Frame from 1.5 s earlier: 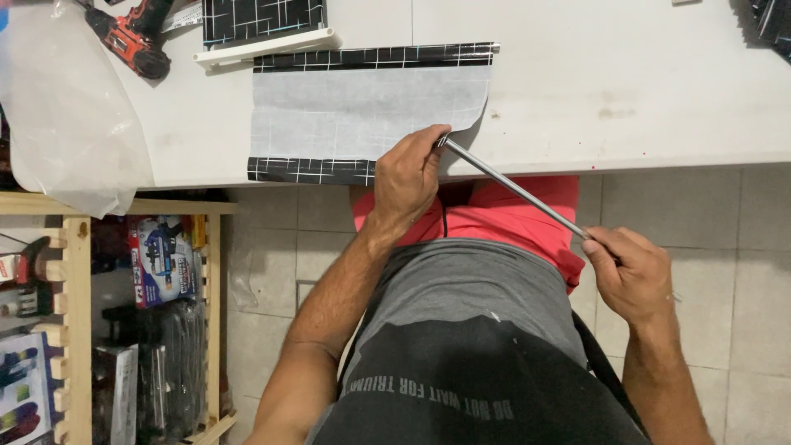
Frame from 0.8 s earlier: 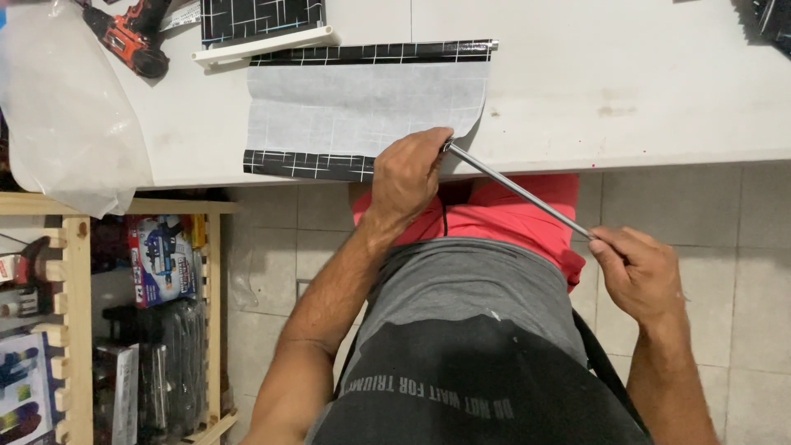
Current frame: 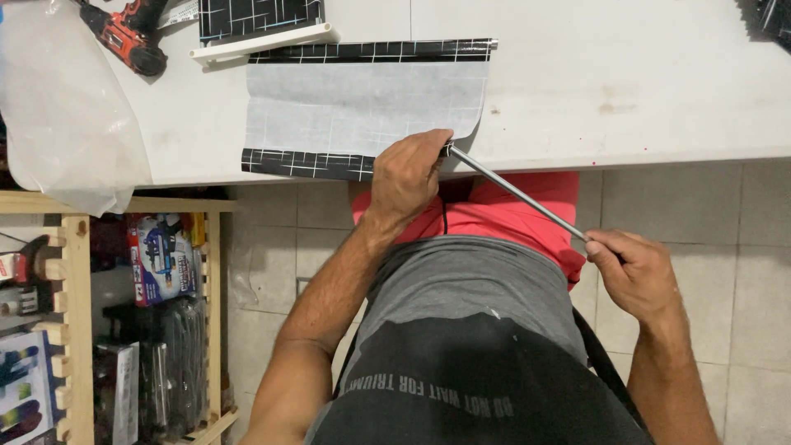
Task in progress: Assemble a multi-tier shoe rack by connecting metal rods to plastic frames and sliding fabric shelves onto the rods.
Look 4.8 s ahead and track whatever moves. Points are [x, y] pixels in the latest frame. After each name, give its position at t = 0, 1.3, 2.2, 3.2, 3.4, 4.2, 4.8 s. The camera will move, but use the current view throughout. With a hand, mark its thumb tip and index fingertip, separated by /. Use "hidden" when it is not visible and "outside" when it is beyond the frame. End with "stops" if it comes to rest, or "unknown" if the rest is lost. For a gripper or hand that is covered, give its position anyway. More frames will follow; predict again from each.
black patterned fabric shelf: [365, 108] [360, 113] [360, 110] [383, 118] [382, 115] [390, 101] [369, 135]
gray metal rod: [556, 219] [607, 188] [553, 173] [538, 157] [538, 147] hidden hidden
left hand: [432, 145]/[448, 132] [467, 177]/[447, 178] [428, 164]/[426, 171] [487, 165]/[471, 165] [492, 154]/[480, 160] [499, 158]/[498, 146] [468, 109]/[459, 58]
right hand: [589, 246]/[582, 235] [653, 202]/[653, 189] [621, 193]/[623, 182] [621, 152]/[630, 130] [677, 114]/[661, 103] [522, 152]/[524, 117] [595, 23]/outside

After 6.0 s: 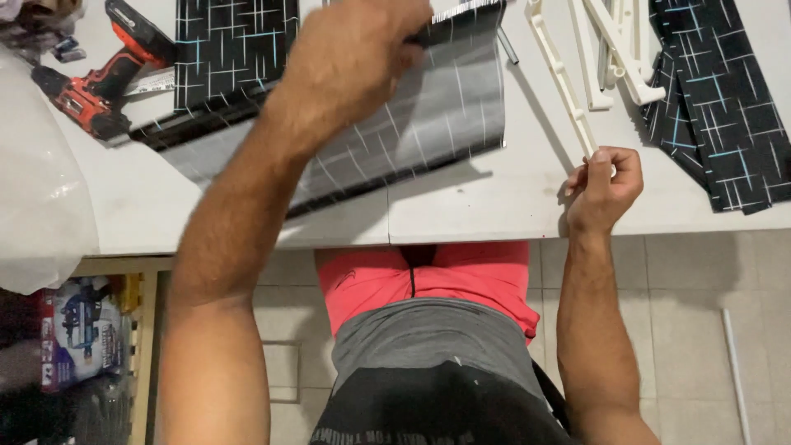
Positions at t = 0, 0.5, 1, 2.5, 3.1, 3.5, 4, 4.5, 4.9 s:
black patterned fabric shelf: [371, 124] [362, 104] [365, 145] [380, 123] stops
white plastic side frame: [562, 82] [583, 84] [666, 129] [534, 104] [533, 98] [532, 88] [540, 89] [531, 104] [533, 104]
left hand: [407, 65]/[416, 52] [438, 141]/[444, 133] [455, 147]/[444, 137] [486, 43]/[483, 50] [484, 42]/[482, 51] [487, 47]/[486, 53] [484, 48]/[477, 57] [470, 41]/[472, 55] [467, 42]/[471, 54]
right hand: [604, 148]/[600, 156] [621, 150]/[614, 161] outside/[786, 110] [533, 50]/[527, 29] [531, 50]/[536, 26] [522, 51]/[537, 25] [540, 44]/[549, 22] [531, 49]/[527, 30] [536, 45]/[532, 29]

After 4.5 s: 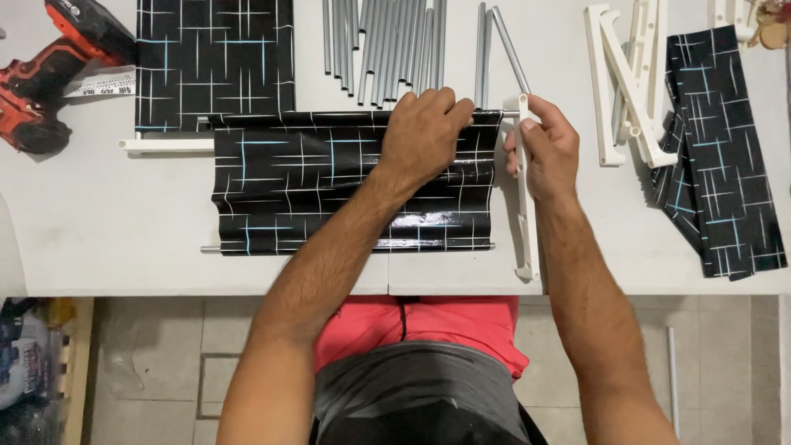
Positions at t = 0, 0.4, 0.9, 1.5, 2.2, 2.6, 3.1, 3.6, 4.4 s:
black patterned fabric shelf: [353, 183] [355, 182] [354, 182] [352, 185] [355, 190] [355, 192] [354, 187] [353, 191] [362, 197]
white plastic side frame: [523, 185] [525, 185] [522, 189] [527, 190] [524, 194] [517, 195] [506, 188] [501, 190] [502, 181]
left hand: [465, 109]/[464, 119] [461, 109]/[463, 119] [460, 111]/[463, 119] [456, 117]/[461, 131] [459, 121]/[464, 135] [461, 125]/[464, 135] [475, 187]/[482, 183] [483, 265]/[482, 256] [236, 254]/[211, 236]
right hand: [525, 121]/[521, 97] [530, 118]/[526, 97] [528, 119]/[524, 99] [525, 127]/[523, 101] [519, 130]/[518, 105] [512, 132]/[512, 109] [491, 144]/[506, 109] [496, 253]/[515, 216] [493, 262]/[498, 248]

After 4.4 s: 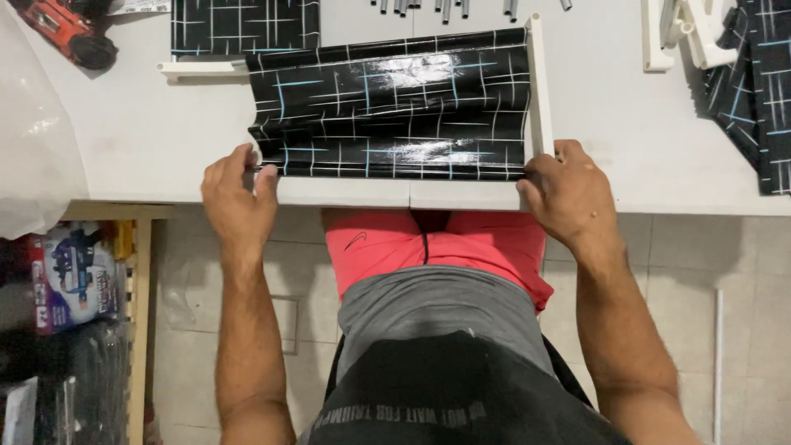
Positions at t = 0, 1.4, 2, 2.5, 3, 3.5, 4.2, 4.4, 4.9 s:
black patterned fabric shelf: [393, 111] [393, 93] [388, 94] [379, 97] [379, 101] [376, 97] [380, 113] [379, 113] [385, 120]
left hand: [273, 167]/[250, 146] [536, 169]/[525, 170] [536, 167]/[524, 171] [534, 165]/[520, 170] [538, 168]/[518, 173] [518, 167]/[514, 179] [509, 184]/[515, 184] [509, 178]/[517, 182] [507, 184]/[519, 164]
right hand: [526, 185]/[532, 171] [549, 195]/[562, 149] [537, 192]/[560, 157] [532, 188]/[549, 164] [536, 188]/[546, 151] [537, 186]/[540, 155] [535, 193]/[549, 164] [537, 189]/[548, 163] [543, 180]/[552, 145]

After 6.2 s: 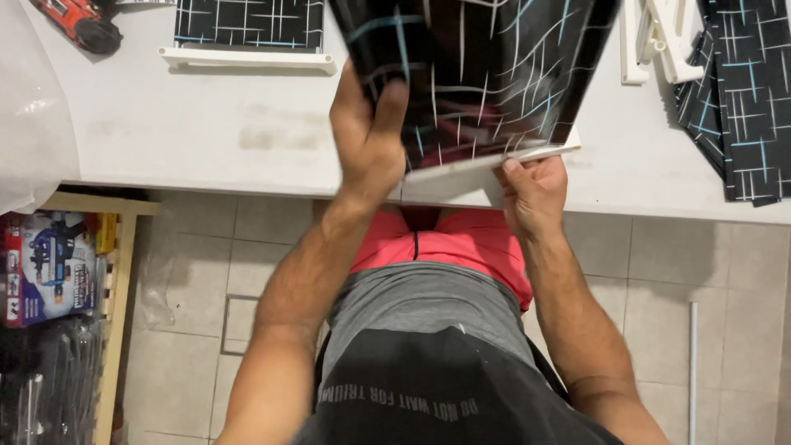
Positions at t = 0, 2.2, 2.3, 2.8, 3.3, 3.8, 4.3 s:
black patterned fabric shelf: [476, 68] [513, 48] [514, 48] [533, 22] [571, 29] [415, 109] [422, 97]
white plastic side frame: [492, 161] [463, 107] [463, 107] [479, 97] [348, 127] [277, 106] [284, 72]
white plastic side frame: [630, 40] [630, 40] [630, 40] [630, 40] [630, 40] [630, 40] outside
left hand: [396, 85]/[391, 63] outside/[406, 36] outside/[408, 38] outside outside [380, 32]/[374, 37] [451, 40]/[442, 26]

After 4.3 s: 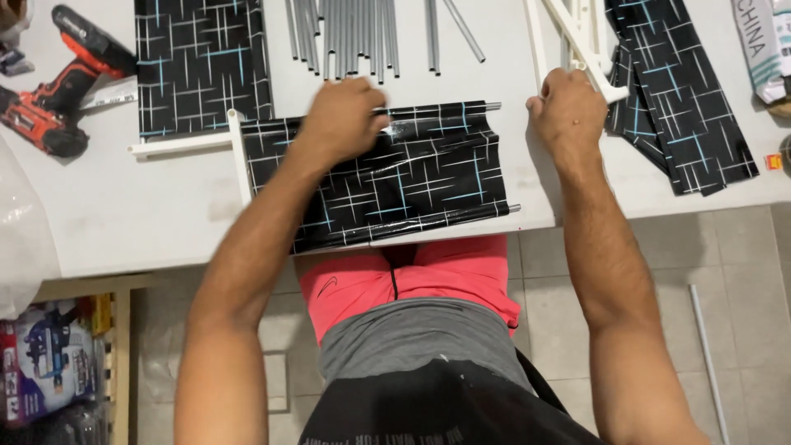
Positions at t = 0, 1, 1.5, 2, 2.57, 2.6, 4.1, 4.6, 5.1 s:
black patterned fabric shelf: [377, 176] [394, 168] [398, 168] [398, 170] [397, 172] [398, 172] [367, 192] [355, 192] [370, 197]
white plastic side frame: [242, 179] [260, 196] [260, 197] [262, 198] [262, 199] [262, 199] [214, 221] [199, 223] [219, 218]
white plastic side frame: [538, 43] [564, 116] [559, 151] [567, 156] [569, 156] [569, 156] [566, 187] [560, 184] [554, 198]
left hand: [393, 123]/[384, 110] [528, 72]/[522, 68] [531, 68]/[517, 73] [537, 76]/[528, 79] [540, 77]/[531, 79] [540, 77]/[531, 78] [529, 113]/[534, 106] [526, 110]/[532, 105] [518, 115]/[531, 105]
right hand: [528, 100]/[549, 99] [561, 140]/[548, 123] [560, 144]/[550, 135] [563, 142]/[570, 92] [566, 142]/[573, 90] [566, 142]/[572, 91] [555, 148]/[572, 100] [551, 149]/[571, 103] [545, 153]/[563, 107]

